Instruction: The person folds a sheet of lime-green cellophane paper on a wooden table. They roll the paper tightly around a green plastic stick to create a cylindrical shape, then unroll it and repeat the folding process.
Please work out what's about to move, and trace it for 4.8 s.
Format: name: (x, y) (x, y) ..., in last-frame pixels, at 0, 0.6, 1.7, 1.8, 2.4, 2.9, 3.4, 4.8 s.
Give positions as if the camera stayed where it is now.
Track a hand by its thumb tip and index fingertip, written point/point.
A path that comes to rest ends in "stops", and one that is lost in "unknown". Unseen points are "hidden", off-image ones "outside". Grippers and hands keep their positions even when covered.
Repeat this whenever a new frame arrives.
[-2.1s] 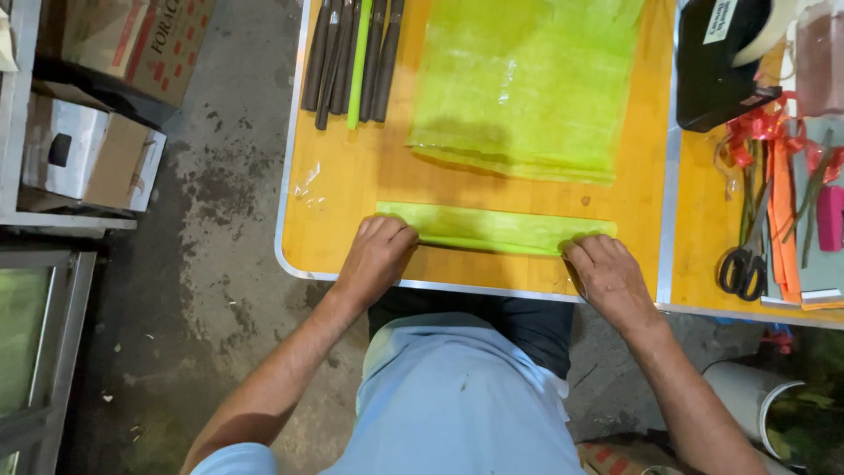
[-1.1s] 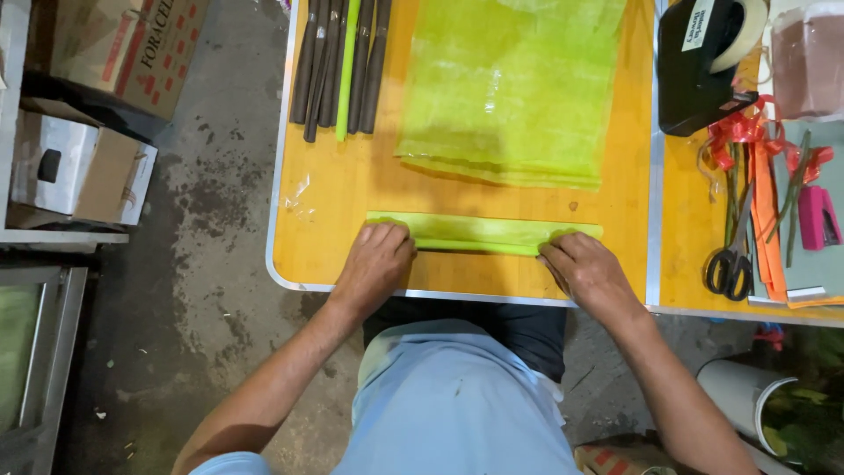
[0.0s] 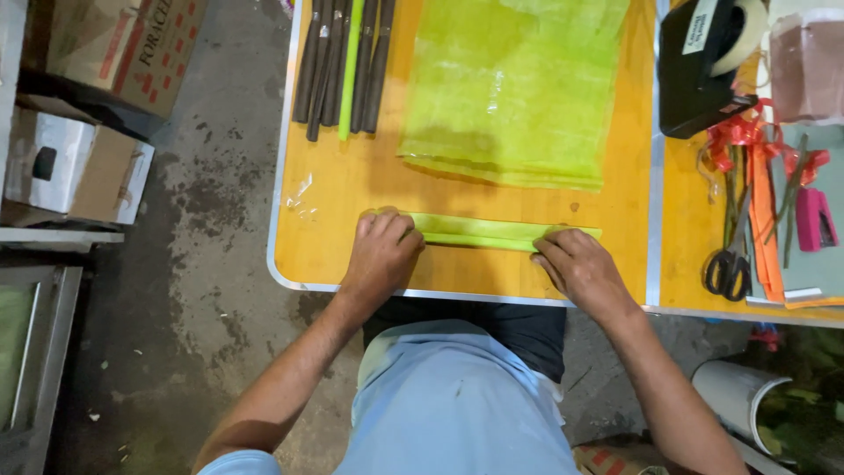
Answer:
lime-green cellophane rolled tube: (483, 234) (482, 234) (482, 232) (482, 232) (485, 227) (487, 225) (485, 223) (499, 218)
left hand: (423, 239)/(416, 240) (420, 233)/(417, 236) (424, 230)/(424, 227) (427, 232)/(424, 229) (429, 227)/(432, 216) (430, 216)/(430, 212) (450, 228)/(453, 219) (481, 222)/(483, 218)
right hand: (539, 254)/(536, 249) (543, 242)/(541, 240) (537, 240)/(535, 242) (537, 244)/(531, 244) (530, 234)/(533, 236) (523, 240)/(508, 233) (502, 231)/(500, 229) (508, 217)/(510, 217)

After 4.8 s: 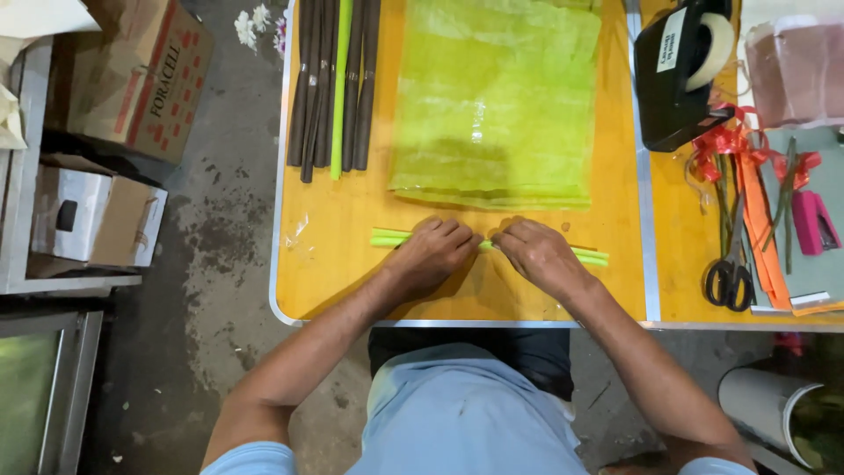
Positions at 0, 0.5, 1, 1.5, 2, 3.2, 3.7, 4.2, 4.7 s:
lime-green cellophane rolled tube: (487, 245) (509, 254) (605, 225) (604, 206) (677, 155) (715, 136) (713, 133) (719, 123) (723, 108)
left hand: (469, 251)/(471, 246) (488, 256)/(488, 254) (589, 226)/(577, 225) (595, 210)/(589, 212) (663, 153)/(650, 160) (705, 133)/(704, 136) (706, 132)/(701, 136) (708, 123)/(705, 133) (698, 102)/(681, 110)
right hand: (496, 244)/(498, 243) (515, 260)/(515, 256) (650, 204)/(647, 199) (702, 100)/(695, 112) (740, 112)/(736, 104) (720, 146)/(726, 163) (723, 143)/(725, 150) (732, 123)/(728, 131) (733, 114)/(735, 112)

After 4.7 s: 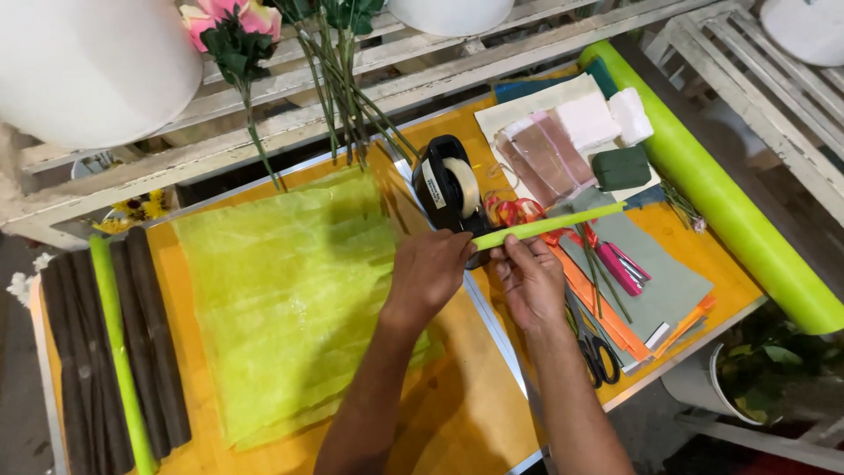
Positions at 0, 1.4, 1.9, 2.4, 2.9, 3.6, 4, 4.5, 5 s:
lime-green cellophane rolled tube: (498, 237) (490, 210) (483, 210) (491, 225) (505, 248) (503, 258) (507, 270) (527, 330) (431, 432)
left hand: (475, 245)/(469, 249) (462, 224)/(462, 214) (462, 224)/(458, 215) (470, 235)/(473, 230) (483, 255)/(485, 252) (477, 265)/(475, 271) (477, 270)/(470, 281) (468, 365)/(470, 388) outside
right hand: (509, 238)/(511, 233) (509, 198)/(507, 198) (496, 193)/(502, 197) (491, 210)/(512, 202) (508, 234)/(525, 227) (497, 240)/(499, 246) (496, 253)/(502, 260) (513, 318)/(493, 321) (500, 412)/(411, 384)

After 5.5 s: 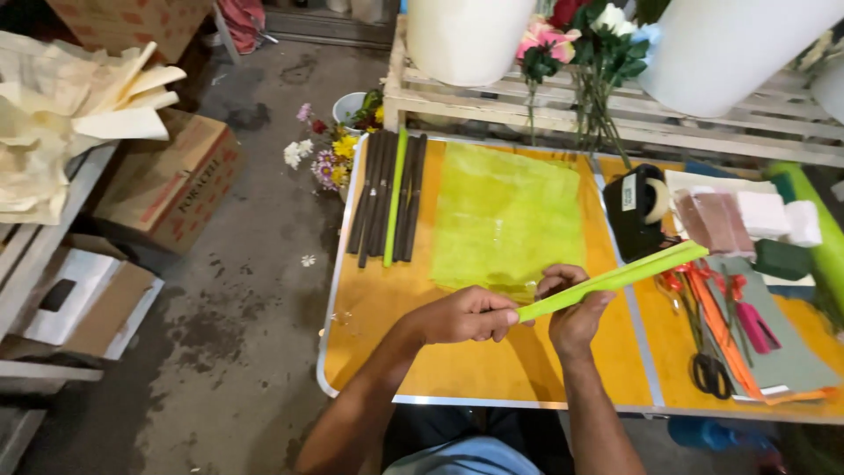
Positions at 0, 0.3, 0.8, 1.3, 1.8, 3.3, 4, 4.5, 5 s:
lime-green cellophane rolled tube: (570, 296) (530, 276) (587, 293) (604, 309) (582, 333) (419, 169) (411, 193) stops
lime-green cellophane sheet: (508, 219) (508, 219) (508, 219) (508, 219) (508, 219) (508, 219) (523, 225) (537, 302) (531, 319)
left hand: (520, 317)/(507, 341) (485, 306)/(481, 325) (532, 324)/(531, 321) (556, 362)/(549, 377) (525, 387)/(516, 407) (409, 237)/(408, 225) (487, 311)/(474, 280) (459, 359)/(478, 341) (504, 379)/(501, 351)
right hand: (618, 297)/(547, 270) (549, 287)/(524, 272) (547, 309)/(557, 280) (569, 331)/(578, 296) (662, 264)/(643, 259) (578, 310)/(575, 305) (547, 289)/(544, 278) (595, 393)/(597, 376) (599, 301)/(597, 294)

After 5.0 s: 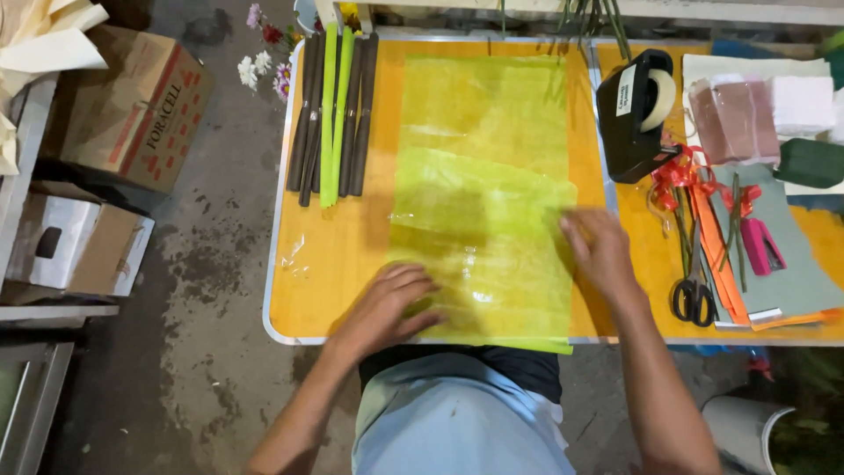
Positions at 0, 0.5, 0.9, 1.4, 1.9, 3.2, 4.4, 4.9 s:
lime-green cellophane sheet: (481, 251) (479, 255) (474, 235) (475, 248) (475, 250) (478, 227) (471, 222) (472, 251)
left hand: (440, 318)/(439, 289) (503, 306)/(497, 258) (500, 277)/(493, 232) (497, 273)/(484, 235) (487, 273)/(475, 246) (453, 235)/(455, 230) (478, 309)/(487, 281) (481, 308)/(483, 278)
right hand: (561, 227)/(562, 218) (519, 173)/(520, 164) (536, 163)/(519, 161) (543, 208)/(530, 205) (532, 234)/(519, 226) (480, 229)/(480, 209) (493, 145)/(489, 124) (492, 248)/(481, 241)

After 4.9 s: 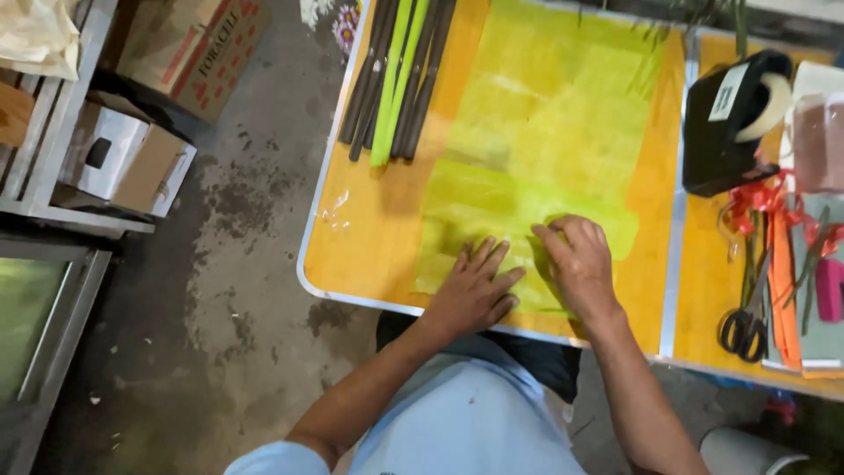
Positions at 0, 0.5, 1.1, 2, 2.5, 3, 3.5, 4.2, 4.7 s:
lime-green cellophane sheet: (521, 240) (517, 255) (518, 256) (520, 262) (520, 264) (514, 264) (514, 263) (517, 264) (522, 265)
left hand: (518, 300)/(526, 270) (502, 315)/(507, 297) (509, 320)/(501, 312) (523, 261)/(517, 223) (518, 264)/(515, 225) (515, 262)/(512, 219) (475, 240)/(445, 196) (515, 255)/(499, 208) (477, 227)/(451, 184)
right hand: (544, 241)/(534, 232) (533, 284)/(522, 275) (525, 296)/(519, 290) (519, 306)/(515, 300) (516, 287)/(521, 265) (522, 248)/(537, 223) (579, 254)/(606, 234) stops

